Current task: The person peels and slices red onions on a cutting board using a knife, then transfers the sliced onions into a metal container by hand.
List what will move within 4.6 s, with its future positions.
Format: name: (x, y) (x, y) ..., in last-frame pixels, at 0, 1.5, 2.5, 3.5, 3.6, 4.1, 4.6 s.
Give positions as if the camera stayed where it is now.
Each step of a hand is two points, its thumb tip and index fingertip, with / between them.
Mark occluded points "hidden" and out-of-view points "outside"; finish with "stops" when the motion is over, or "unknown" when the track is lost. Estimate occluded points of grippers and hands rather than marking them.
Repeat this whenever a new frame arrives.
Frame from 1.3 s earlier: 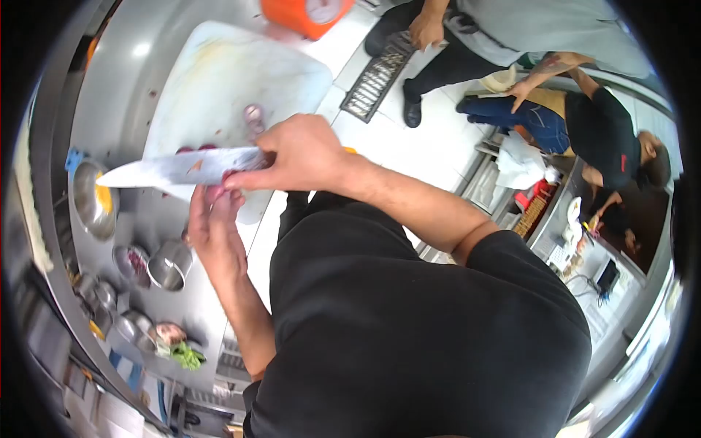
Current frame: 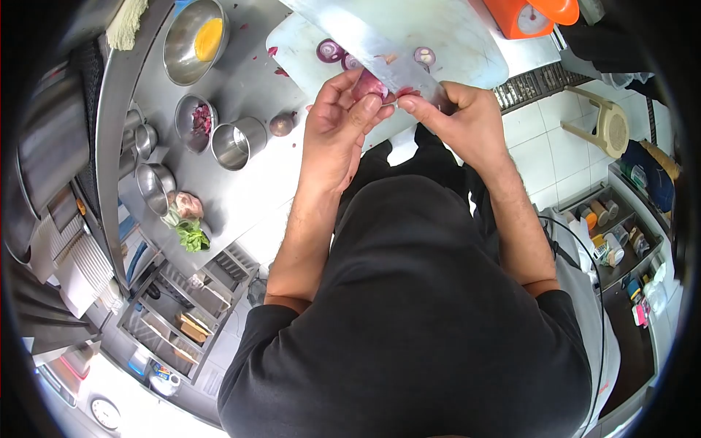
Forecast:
large knife with yellow handle: (383, 57) (383, 52) (377, 64) (381, 64) (384, 60) (385, 62) (398, 60)
trimmed red onion: (370, 88) (367, 85) (365, 98) (365, 98) (365, 98) (374, 104) (383, 99)
left hand: (371, 98)/(363, 71) (388, 105)/(351, 67) (389, 113)/(361, 73) (375, 106)/(356, 76) (375, 106)/(357, 77) (398, 118)/(366, 87) (371, 105)/(369, 77)

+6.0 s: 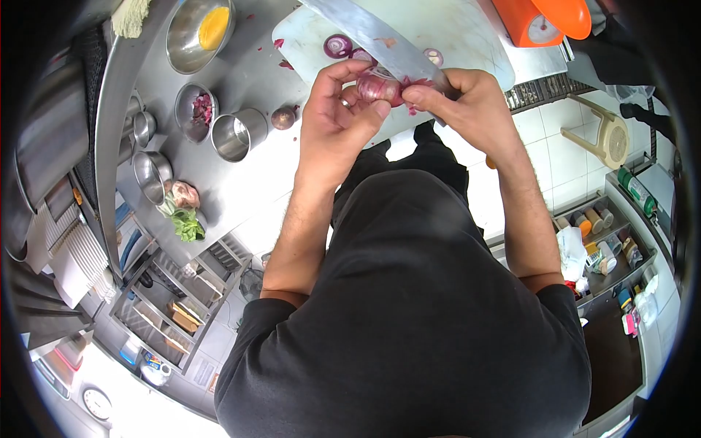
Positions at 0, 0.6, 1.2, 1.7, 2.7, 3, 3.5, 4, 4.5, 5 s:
large knife with yellow handle: (394, 50) (402, 56) (424, 64) (405, 57) (404, 58) (403, 57) (412, 59) (405, 61) (392, 68) (393, 69)
trimmed red onion: (378, 87) (382, 91) (377, 86) (374, 81) (379, 90) (388, 94) (386, 91) (385, 98) (383, 105) (386, 108)
left hand: (387, 107)/(367, 63) (392, 111)/(370, 66) (370, 95)/(366, 66) (349, 90)/(366, 71) (380, 106)/(369, 83) (402, 118)/(368, 86) (397, 114)/(369, 74) (392, 124)/(372, 69) (385, 128)/(372, 72) (398, 124)/(383, 79)
right hand: (402, 96)/(441, 113) (406, 98)/(438, 117) (418, 102)/(439, 124) (417, 103)/(442, 115) (402, 110)/(449, 120) (404, 106)/(449, 121) (409, 99)/(441, 128) (420, 111)/(445, 121) (416, 124)/(452, 131) (409, 123)/(443, 129)

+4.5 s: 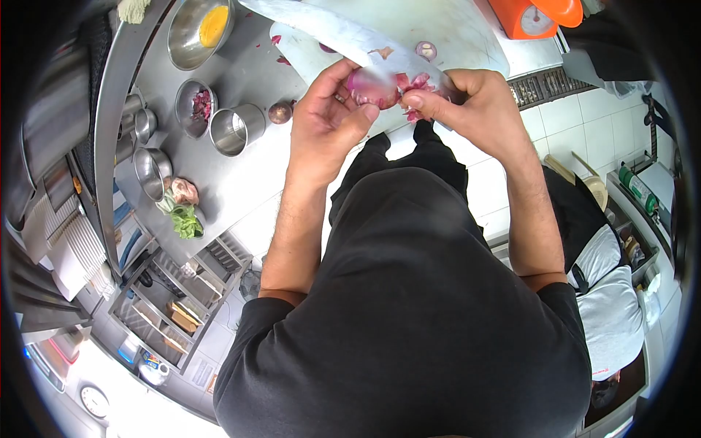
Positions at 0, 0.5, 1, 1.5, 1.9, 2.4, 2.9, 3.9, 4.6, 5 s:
large knife with yellow handle: (381, 53) (382, 54) (388, 51) (376, 59) (376, 63) (381, 59) (375, 51) (362, 55) (356, 58) (416, 34)
trimmed red onion: (372, 88) (375, 92) (372, 81) (369, 88) (380, 103) (378, 95) (358, 80) (350, 84) (362, 95) (314, 71)
bunch of onion peels: hidden hidden hidden hidden hidden hidden (408, 78) (404, 81) (386, 82) (425, 57)
left hand: (375, 110)/(361, 57) (388, 106)/(373, 65) (385, 103)/(361, 58) (387, 109)/(365, 69) (397, 122)/(384, 94) (389, 110)/(376, 83) (364, 98)/(352, 70) (361, 107)/(346, 71) (374, 107)/(356, 89) (322, 83)/(304, 67)
right hand: (405, 105)/(444, 115) (399, 105)/(435, 113) (405, 95)/(435, 109) (404, 106)/(436, 112) (401, 105)/(438, 117) (402, 95)/(434, 115) (397, 90)/(430, 105) (394, 100)/(442, 103) (375, 95)/(411, 109) (416, 57)/(449, 82)

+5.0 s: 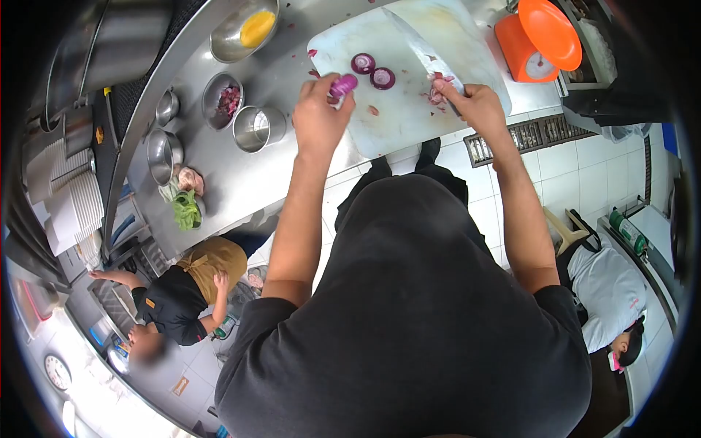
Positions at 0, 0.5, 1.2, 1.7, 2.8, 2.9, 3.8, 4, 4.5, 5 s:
large knife with yellow handle: (436, 67) (462, 74) (455, 96) (409, 48) (446, 85) (471, 109) (486, 147) (488, 129) (451, 113) (479, 112)
peeled red onion piece: (382, 78) (382, 78) (382, 78) (382, 78) (382, 78) (382, 78) (382, 78) (389, 77) (411, 82) (412, 83)
bunch of onion peels: (440, 88) (446, 90) (448, 89) hidden (225, 96) (222, 101) stops
left hand: (351, 96)/(339, 79) (350, 97)/(330, 73) (457, 94)/(432, 60) (425, 83)/(429, 60) (225, 102)/(219, 99) (223, 105)/(218, 102) (365, 92)/(363, 77) (388, 94)/(381, 72) (396, 97)/(399, 77) (324, 154)/(321, 136)
right hand: (434, 86)/(458, 112) (464, 101)/(479, 108) (455, 138)/(465, 122) (422, 136)/(429, 115) (447, 131)/(461, 114) (469, 142)/(483, 127) (501, 173)/(505, 161) (493, 166)/(503, 167) (459, 151)/(472, 149) (477, 153)/(488, 154)

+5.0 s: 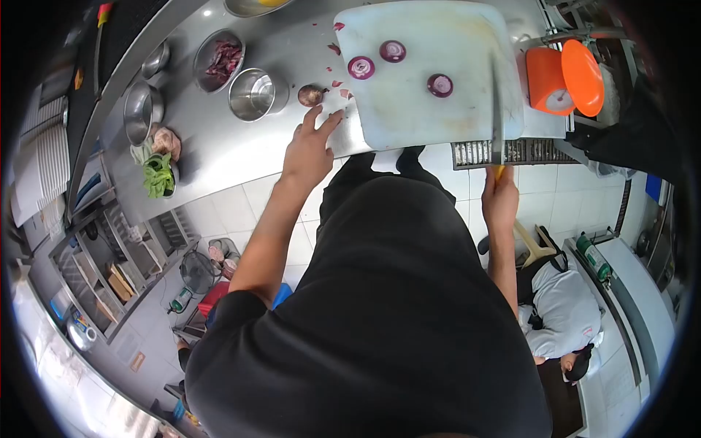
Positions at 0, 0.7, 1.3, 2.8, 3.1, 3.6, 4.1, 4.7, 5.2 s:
large knife with yellow handle: (498, 131) (466, 126) (464, 134) (464, 137) (461, 132) (450, 122) (471, 121) (464, 141) (460, 141)
left hand: (333, 137)/(334, 118) (430, 98)/(432, 76) (439, 95)/(437, 75) (430, 96)/(427, 79) (430, 95)/(427, 78) (431, 95)/(428, 77) (426, 89)/(439, 74) (432, 99)/(429, 80) (431, 95)/(427, 80)
right hand: (488, 169)/(497, 172) (466, 168)/(480, 169) (467, 176)/(479, 176) (471, 176)/(483, 175) (469, 170)/(481, 168) (456, 156)/(468, 153) (471, 161)/(485, 160) (469, 186)/(481, 185) (466, 186)/(475, 186)

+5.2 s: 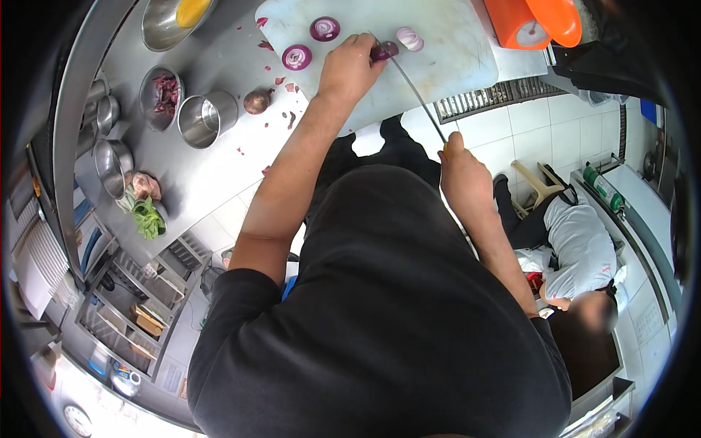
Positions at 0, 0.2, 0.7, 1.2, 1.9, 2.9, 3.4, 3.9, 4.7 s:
large knife with yellow handle: (424, 106) (419, 101) (443, 99) (473, 79) (460, 91) (440, 102) (435, 92) (418, 82) (448, 83)
peeled red onion piece: (383, 50) (384, 51) (389, 47) (195, 120) hidden (218, 110) stops
peeled red onion half: (410, 38) (410, 38) (410, 38) (410, 38) (410, 38) (377, 42) (375, 38) (377, 39) (383, 40)
left hand: (380, 63)/(371, 49) (379, 63)/(371, 49) (394, 59)/(380, 40) (209, 113)/(187, 112) (256, 94)/(243, 84) (380, 45)/(377, 29) (379, 47)/(370, 32) (379, 47)/(371, 33) (379, 45)/(383, 28)
right hand: (442, 154)/(453, 152) (435, 143)/(445, 142) (455, 145)/(468, 139) (476, 119)/(489, 118) (467, 134)/(480, 134) (452, 144)/(467, 145) (453, 135)/(469, 131) (434, 123)/(448, 118) (452, 122)/(467, 121)

